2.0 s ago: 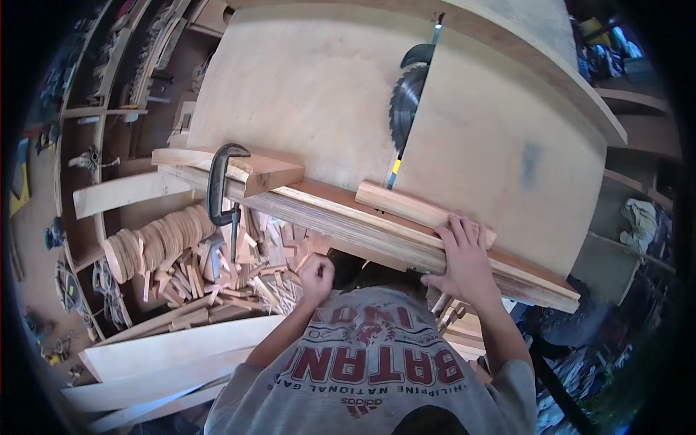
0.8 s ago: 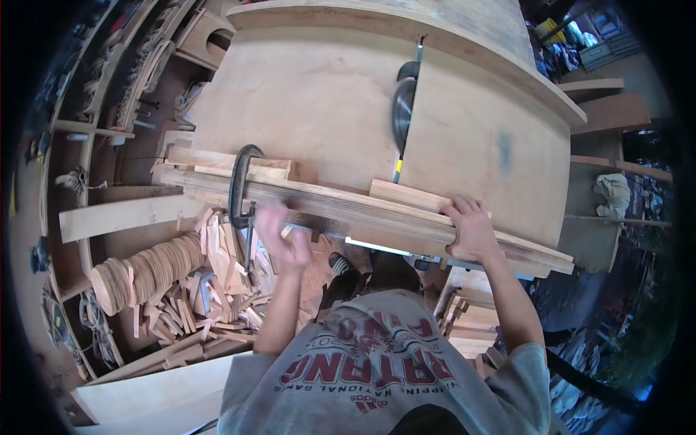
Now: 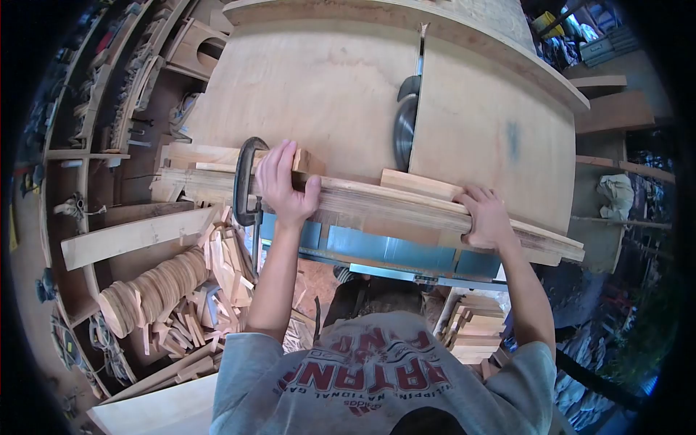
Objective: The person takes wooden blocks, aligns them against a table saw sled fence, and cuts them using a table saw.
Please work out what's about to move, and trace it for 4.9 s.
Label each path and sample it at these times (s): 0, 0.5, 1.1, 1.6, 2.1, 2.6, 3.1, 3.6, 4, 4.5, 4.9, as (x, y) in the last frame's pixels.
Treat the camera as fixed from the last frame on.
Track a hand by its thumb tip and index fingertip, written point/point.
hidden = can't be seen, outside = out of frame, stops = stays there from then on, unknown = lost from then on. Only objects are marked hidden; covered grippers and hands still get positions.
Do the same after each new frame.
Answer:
plywood table saw sled: (384, 120) (386, 92) (397, 67) (382, 138) stops
long pale wooden block: (435, 188) (438, 153) (444, 127) (436, 220) (433, 214) (428, 209) (412, 216) (412, 213) (392, 210) stops
left hand: (320, 173)/(292, 143) (329, 124)/(303, 97) (334, 87)/(314, 75) (338, 245)/(323, 239) (365, 204)/(361, 200) (259, 303)/(249, 301) (339, 279)/(331, 271) (341, 268)/(334, 263) (352, 267)/(343, 262) (366, 256)/(361, 228) (308, 242)/(269, 197)
right hand: (468, 236)/(458, 203) (475, 204)/(463, 166) (478, 172)/(466, 138) (454, 269)/(453, 224) (478, 227)/(480, 220) (484, 225)/(483, 210) (463, 226)/(466, 220) (466, 225)/(460, 213) (451, 222)/(436, 208) (444, 222)/(432, 205) (448, 267)/(449, 216)

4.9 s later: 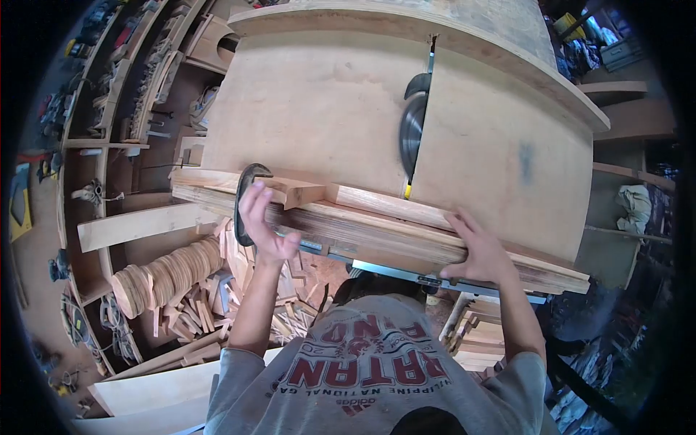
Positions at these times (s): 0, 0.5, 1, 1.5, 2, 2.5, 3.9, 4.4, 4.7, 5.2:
plywood table saw sled: (391, 128) (388, 128) (382, 123) (380, 117) (391, 91) (398, 73) (389, 132) stops
long pale wooden block: (397, 209) (391, 205) (392, 196) (396, 193) (406, 159) (410, 131) (422, 216) (424, 213) (421, 213) (381, 206)
short angle-cut wooden piece: hidden hidden hidden hidden hidden hidden (365, 204) (319, 124) (300, 144) (298, 126)
left hand: (299, 235)/(266, 190) (305, 218)/(288, 173) (302, 197)/(286, 162) (302, 188)/(288, 156) (312, 142)/(297, 115) (328, 109)/(308, 84) (360, 199)/(356, 189) (310, 137)/(299, 125) (282, 150)/(292, 140) (347, 207)/(355, 185)
right hand: (447, 269)/(452, 218) (452, 266)/(444, 222) (454, 257)/(445, 211) (457, 254)/(445, 208) (468, 218)/(453, 177) (477, 190)/(458, 150) (442, 258)/(450, 219) (452, 228)/(450, 213) (452, 231)/(448, 215) (416, 217)/(406, 214)

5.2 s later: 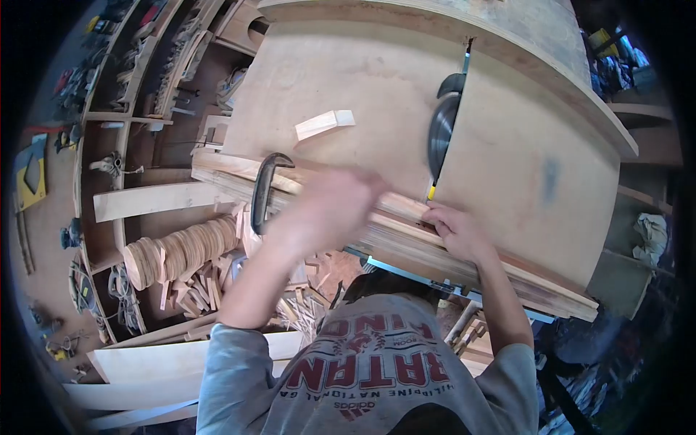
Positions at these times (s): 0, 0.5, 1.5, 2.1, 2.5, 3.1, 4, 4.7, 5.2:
plywood table saw sled: (414, 133) (414, 133) (417, 135) (421, 103) (427, 81) (448, 64) (451, 66) (455, 69) (439, 130)
long pale wooden block: (402, 207) (395, 198) (394, 205) (401, 172) (411, 146) (419, 114) (412, 111) (400, 151) (390, 182)
left hand: (368, 207)/(379, 185) (367, 239)/(384, 189) (350, 235)/(370, 197) (359, 203)/(379, 168) (369, 178)/(387, 143) (380, 142)/(399, 112) (380, 150)/(400, 108) (385, 142)/(395, 112) (371, 210)/(371, 178)
right hand: (437, 222)/(427, 218) (408, 222)/(411, 216) (490, 280)/(505, 258) (503, 252)/(517, 229) (513, 229)/(526, 204) (525, 199)/(537, 175) (334, 271)/(336, 262) (383, 291)/(372, 274) (507, 236)/(510, 231)

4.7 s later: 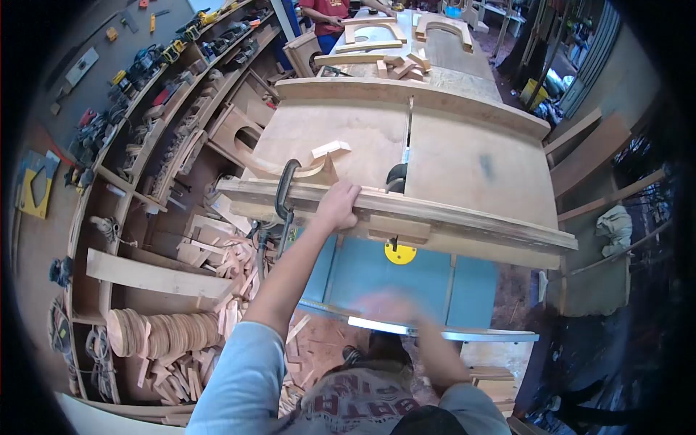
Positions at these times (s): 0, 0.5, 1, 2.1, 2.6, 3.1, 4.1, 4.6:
plywood table saw sled: (396, 153) (389, 182) (390, 204) stops
long pale wooden block: (365, 214) (360, 236) (365, 266) hidden (353, 247) (344, 230) hidden hidden
short angle-cut wooden piece: (331, 149) (331, 149) (331, 149) (331, 149) (306, 197) (367, 224) hidden hidden
left hand: (354, 212)/(358, 189) (348, 259)/(346, 235) (359, 264)/(356, 255) (359, 263)/(358, 250) (357, 254)/(347, 241) (352, 238)/(343, 233) (338, 248)/(334, 239) (352, 257)/(348, 254)
right hand: (367, 316)/(356, 306) (458, 256)/(461, 255) (406, 268)/(403, 264) (305, 256)/(293, 222) (314, 200)/(307, 189) (363, 251)/(369, 227) (370, 204)/(368, 196) (455, 350)/(456, 345)

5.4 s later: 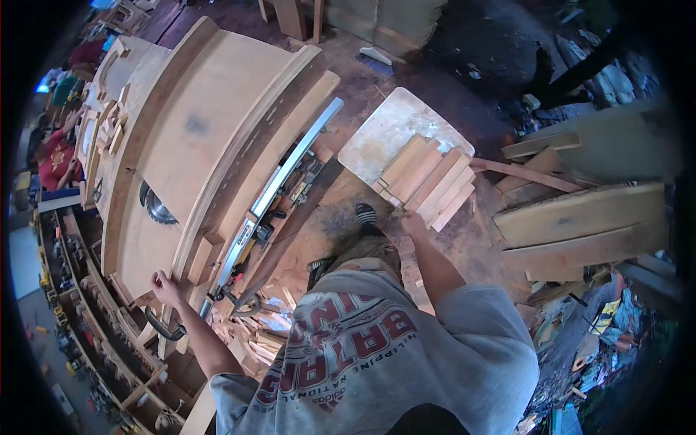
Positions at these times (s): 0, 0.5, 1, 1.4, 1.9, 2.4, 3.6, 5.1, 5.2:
long tan wooden block: (422, 177) (415, 171) (403, 168) (208, 190) (134, 253) (150, 218) (189, 228) stops
left hand: (159, 270)/(156, 272) (264, 331)/(258, 333) (260, 307)/(262, 307) (201, 279)/(190, 249) (138, 274)/(143, 255) (139, 261)/(151, 246) (154, 268)/(156, 264) stops
right hand: (403, 218)/(404, 214) (386, 188)/(397, 192) (384, 195)/(381, 197) (235, 269)/(236, 246) (143, 257)/(129, 255) (155, 217)/(138, 210) (181, 221)/(181, 220) stops

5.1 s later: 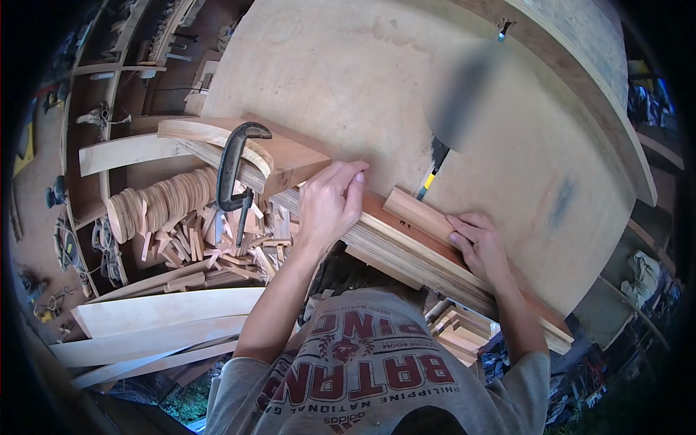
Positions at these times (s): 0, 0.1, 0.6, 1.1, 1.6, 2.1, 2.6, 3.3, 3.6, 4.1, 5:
plywood table saw sled: (422, 133) (422, 133) (422, 133) (422, 133) (422, 133) (425, 123) (438, 85) (451, 37) (460, 41) (414, 134) (423, 126)
long tan wooden block: (431, 222) (431, 223) (440, 234) (441, 238) (436, 235) (440, 232) (466, 186) (494, 134) (494, 138) (436, 243) (453, 243)
left hand: (358, 173)/(362, 165) (358, 174)/(362, 166) (317, 254)/(311, 244) (345, 186)/(351, 183) (299, 225)/(302, 218) (292, 198)/(266, 157) (330, 127)/(299, 90) (372, 56)/(334, 16) (371, 50)/(339, 32) (288, 238)/(258, 219) (362, 194)/(357, 186)
right hand: (453, 235)/(451, 217) (452, 235)/(450, 218) (438, 311)/(460, 256) (449, 294)/(457, 252) (450, 291)/(453, 250) (452, 295)/(455, 249) (480, 258)/(482, 208) (515, 207)/(515, 161) (514, 209)/(512, 165) (437, 299)/(448, 257) (489, 281)/(484, 258)

